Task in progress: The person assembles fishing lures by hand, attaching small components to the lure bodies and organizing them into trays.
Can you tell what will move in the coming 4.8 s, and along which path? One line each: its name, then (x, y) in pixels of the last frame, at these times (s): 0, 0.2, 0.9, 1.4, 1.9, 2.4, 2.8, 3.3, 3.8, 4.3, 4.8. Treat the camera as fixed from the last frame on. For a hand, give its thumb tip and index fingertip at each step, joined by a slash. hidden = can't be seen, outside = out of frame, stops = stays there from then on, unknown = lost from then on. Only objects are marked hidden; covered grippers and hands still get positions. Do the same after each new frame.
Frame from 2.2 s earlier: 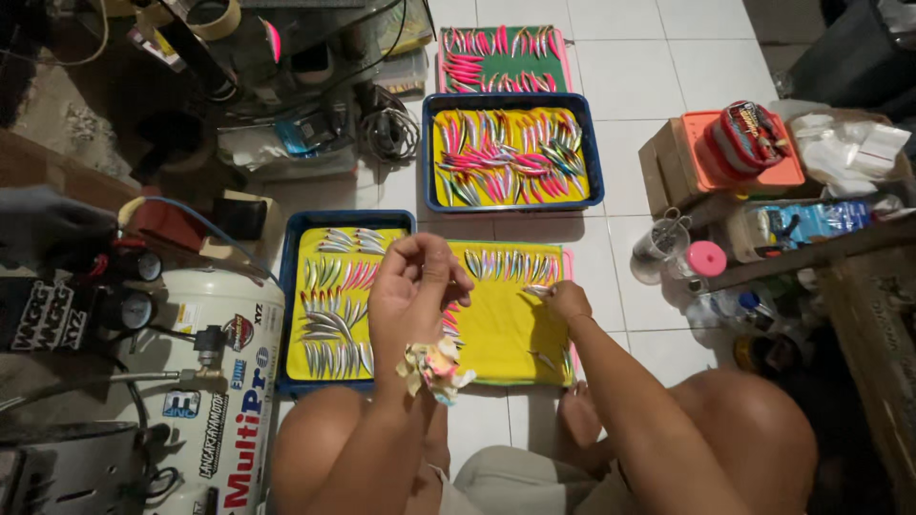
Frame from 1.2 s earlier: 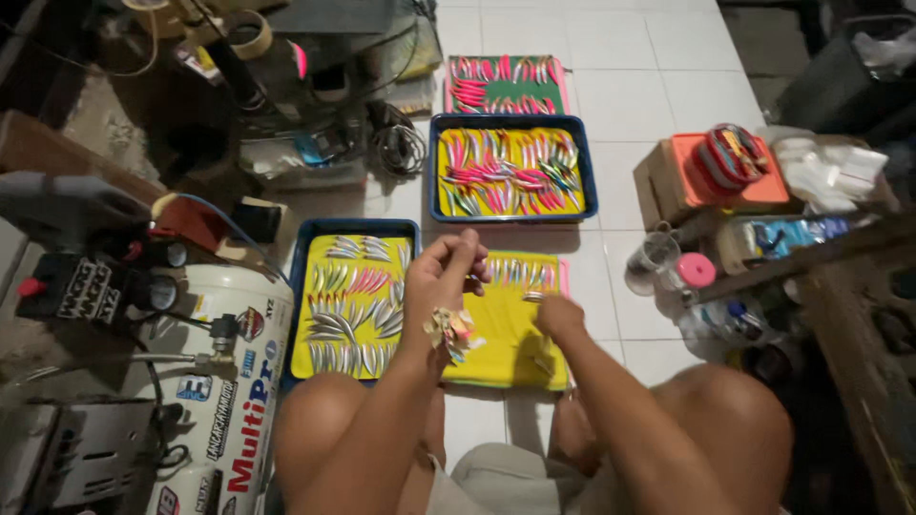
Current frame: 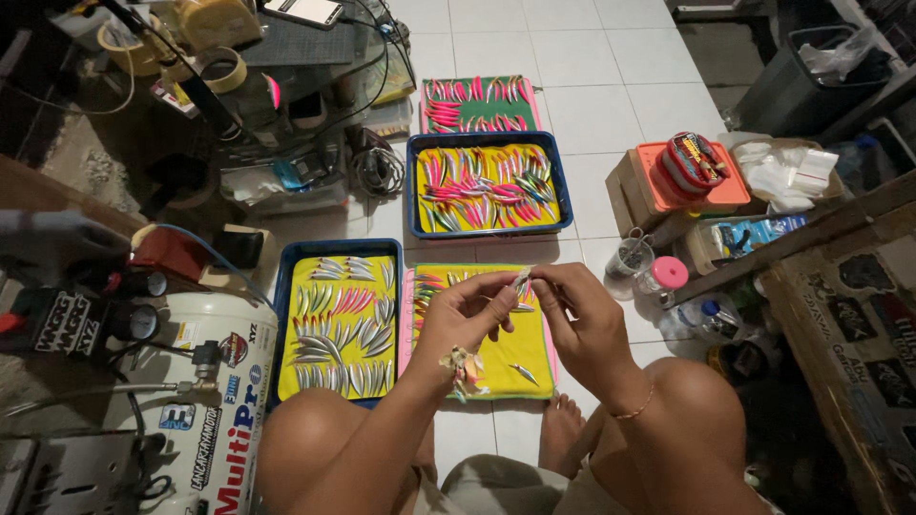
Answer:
silver fishing lure with green back: (517, 283) (519, 285) (519, 286) (512, 287) (517, 288) (519, 303) (515, 296) (486, 286) (479, 284) (492, 277) (491, 273)
slim craft knife: (561, 300) (562, 300) hidden hidden (559, 294) (565, 306) (540, 323) (534, 317) stops
left hand: (514, 292)/(516, 278) (520, 294)/(519, 276) (516, 292)/(519, 278) (509, 290)/(512, 285) (509, 292)/(513, 289) (516, 296)/(520, 295) (509, 289)/(514, 289) (496, 270)/(502, 282) (500, 280)/(497, 280) (500, 290)/(502, 264) (498, 287)/(488, 266)
right hand: (538, 280)/(531, 273) (536, 281)/(529, 273) (540, 281)/(526, 271) (540, 281)/(523, 280) (528, 292)/(523, 281) (531, 307)/(523, 301) (525, 315)/(527, 298) (515, 306)/(517, 296) (519, 304)/(518, 293) (514, 311)/(512, 313) (503, 314)/(499, 306)

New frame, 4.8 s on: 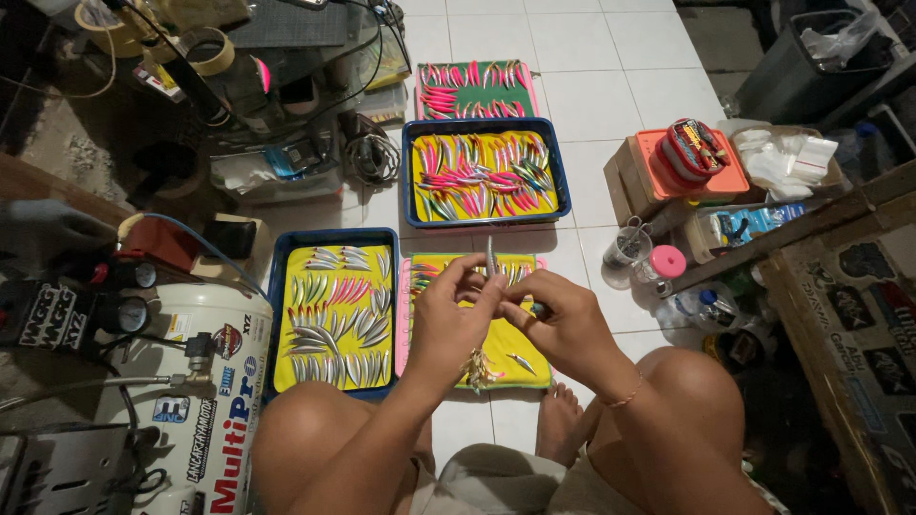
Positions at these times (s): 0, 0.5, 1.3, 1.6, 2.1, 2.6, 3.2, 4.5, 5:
silver fishing lure with green back: (491, 265) (493, 267) (483, 255) (489, 266) (484, 266) (493, 273) (489, 268) (513, 290) (506, 309)
slim craft knife: (540, 308) (550, 301) (556, 297) (567, 290) (570, 283) (566, 292) (578, 287) (585, 288) (589, 279)
scrap of masking tape: hidden hidden (505, 291) (514, 291) (519, 277) (524, 287) (531, 282) (538, 286) (547, 270)
left hand: (497, 278)/(487, 258) (500, 283)/(497, 267) (492, 270)/(490, 249) (499, 275)/(499, 257) (493, 271)/(492, 260) (503, 279)/(504, 268) (500, 272)/(501, 265) (516, 285)/(531, 291) (504, 277)/(527, 299)
right hand: (503, 307)/(499, 299) (511, 309)/(514, 304) (514, 297)/(510, 291) (525, 291)/(517, 292) (531, 286)/(522, 281) (535, 281)/(524, 287) (535, 286)/(519, 288) (533, 288)/(528, 290) (545, 272)/(539, 276)

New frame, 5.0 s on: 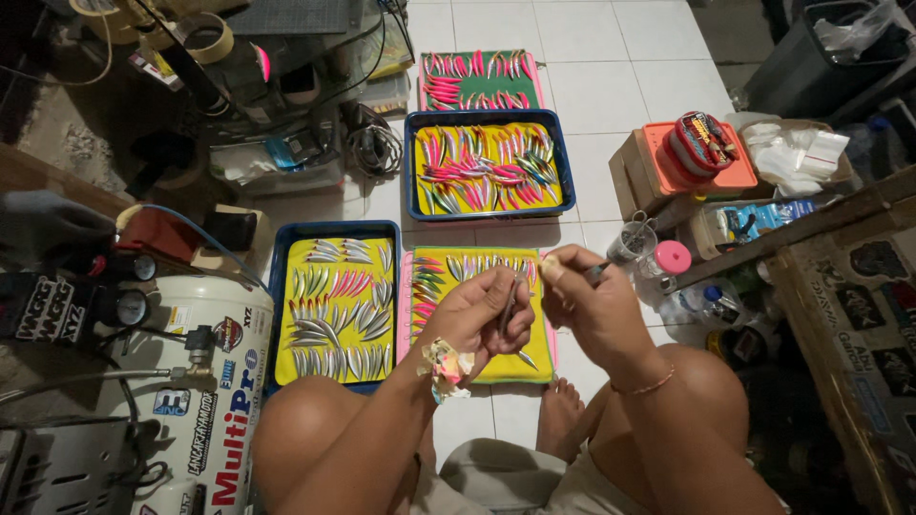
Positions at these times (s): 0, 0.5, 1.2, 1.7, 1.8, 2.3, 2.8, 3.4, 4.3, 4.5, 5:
silver fishing lure with green back: (508, 305) (491, 294) (484, 290) (479, 288) (495, 275) (507, 277) (499, 280) (500, 275) stops
slim craft knife: (593, 275) (547, 344) (499, 387) (550, 339) (552, 307) (542, 312) (540, 316) (539, 315) (534, 315) stops
scrap of masking tape: (550, 265) (501, 299) (455, 336) hidden hidden hidden hidden hidden hidden hidden hidden
left hand: (506, 272)/(530, 294) (496, 270)/(510, 262) (473, 258)/(487, 260) (474, 249)/(477, 255) (474, 249)/(487, 258) (502, 267)/(498, 252) (482, 259)/(493, 258) (489, 257)/(486, 254) (489, 261)/(486, 257) (487, 259)/(485, 258) (479, 251)/(463, 236)
right hand: (548, 267)/(541, 271) (509, 318)/(500, 310) (481, 350)/(467, 341) (517, 303)/(513, 277) (520, 281)/(523, 248) (504, 291)/(503, 259) (506, 290)/(497, 267) (511, 289)/(502, 270) (506, 284)/(498, 266) stops

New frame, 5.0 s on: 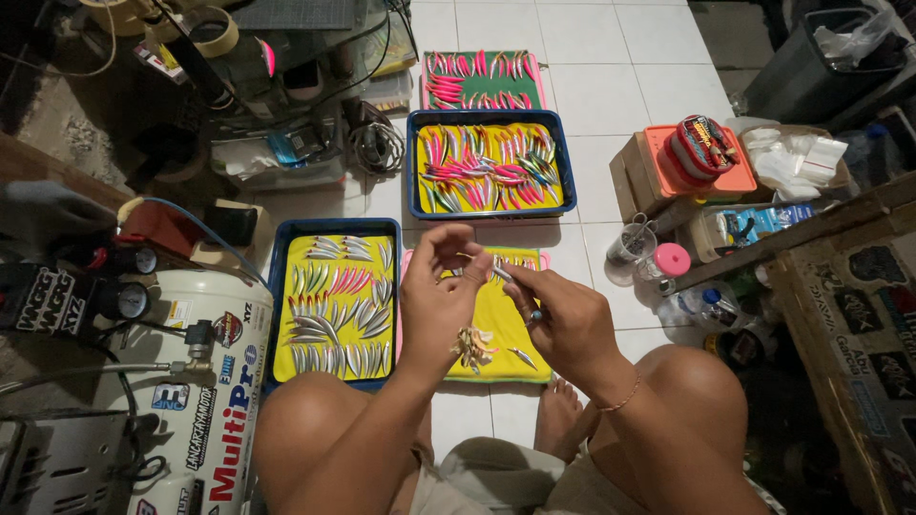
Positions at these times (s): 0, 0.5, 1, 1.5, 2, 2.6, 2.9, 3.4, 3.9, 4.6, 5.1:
left hand: (487, 251)/(470, 235) (507, 265)/(504, 259) (498, 260)/(494, 253) (497, 254)/(480, 242) (491, 255)/(486, 252) (493, 261)/(492, 262) (477, 247)/(483, 259) (491, 261)/(491, 259) (490, 260)/(492, 259) (496, 262)/(485, 258) (502, 260)/(500, 262)

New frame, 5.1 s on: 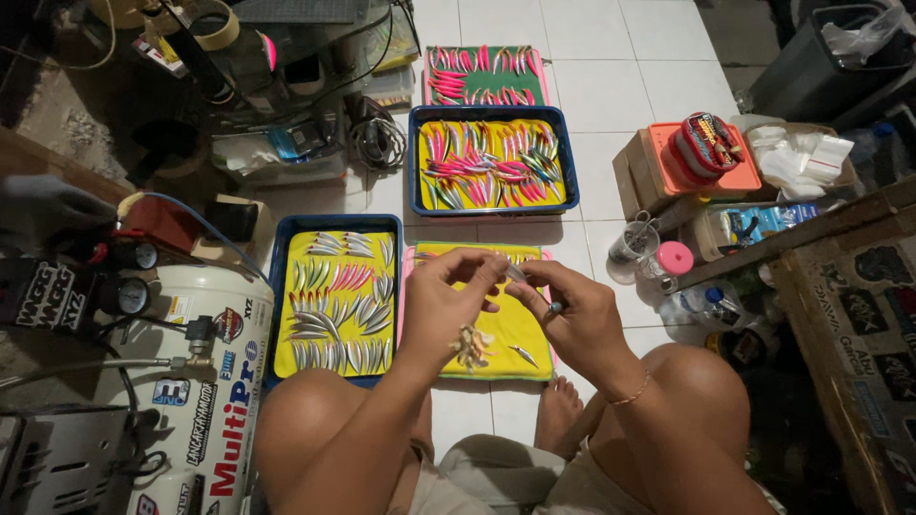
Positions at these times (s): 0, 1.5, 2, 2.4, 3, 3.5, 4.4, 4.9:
silver fishing lure with green back: (515, 273) (520, 301) stops
silver fishing lure with blue back: (522, 355) (522, 355) (520, 337) (518, 322) (512, 282) (526, 302) (534, 313) (543, 279)
slim craft knife: (555, 306) hidden hidden hidden hidden (608, 290) (618, 296) (619, 289)
left hand: (505, 258)/(503, 259) (387, 219)/(412, 251) (476, 425)/(497, 420) unknown
right hand: (520, 285)/(516, 268) (521, 316)/(527, 320) (522, 337)/(529, 332) (517, 256)/(517, 253) (528, 282)/(522, 267) (566, 267)/(550, 261) (571, 274)/(561, 269) (569, 273)/(563, 274)

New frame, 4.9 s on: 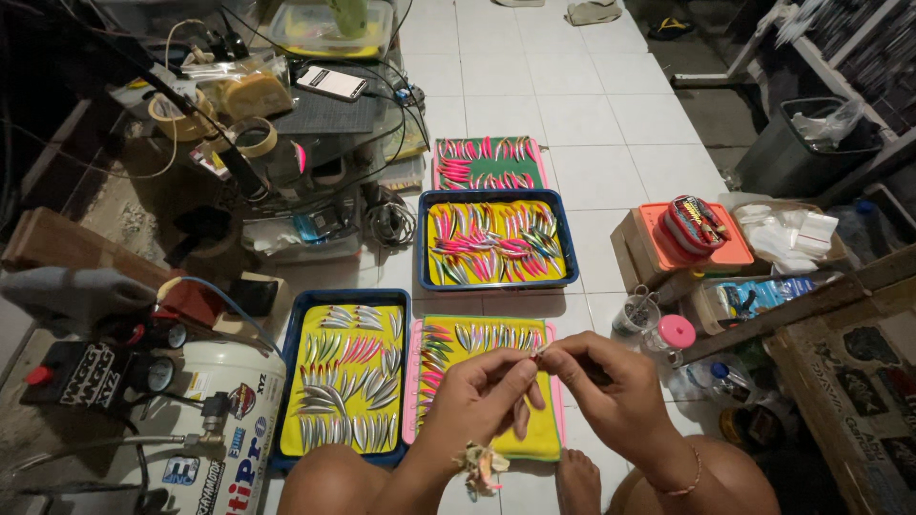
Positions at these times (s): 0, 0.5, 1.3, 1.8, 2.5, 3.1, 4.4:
silver fishing lure with blue back: (531, 363) (527, 353) (527, 351) (476, 346) (484, 336) (493, 337) (524, 376)
slim craft knife: (595, 375) (586, 370) (575, 373) (569, 374) (562, 372) (556, 370) (613, 322)
scrap of masking tape: hidden hidden hidden hidden (511, 371) (511, 374) (572, 319)
left hand: (531, 366)/(543, 370) (536, 367)/(535, 346) (529, 365)/(535, 345) (506, 347)/(493, 338) (489, 344)/(505, 325) (503, 346)/(511, 326) (526, 380)/(543, 374)
right hand: (551, 360)/(546, 360) (550, 355)/(542, 339) (552, 353)/(541, 335) (538, 366)/(529, 352) (527, 366)/(515, 375) (521, 374)/(523, 372) (572, 320)/(567, 334)

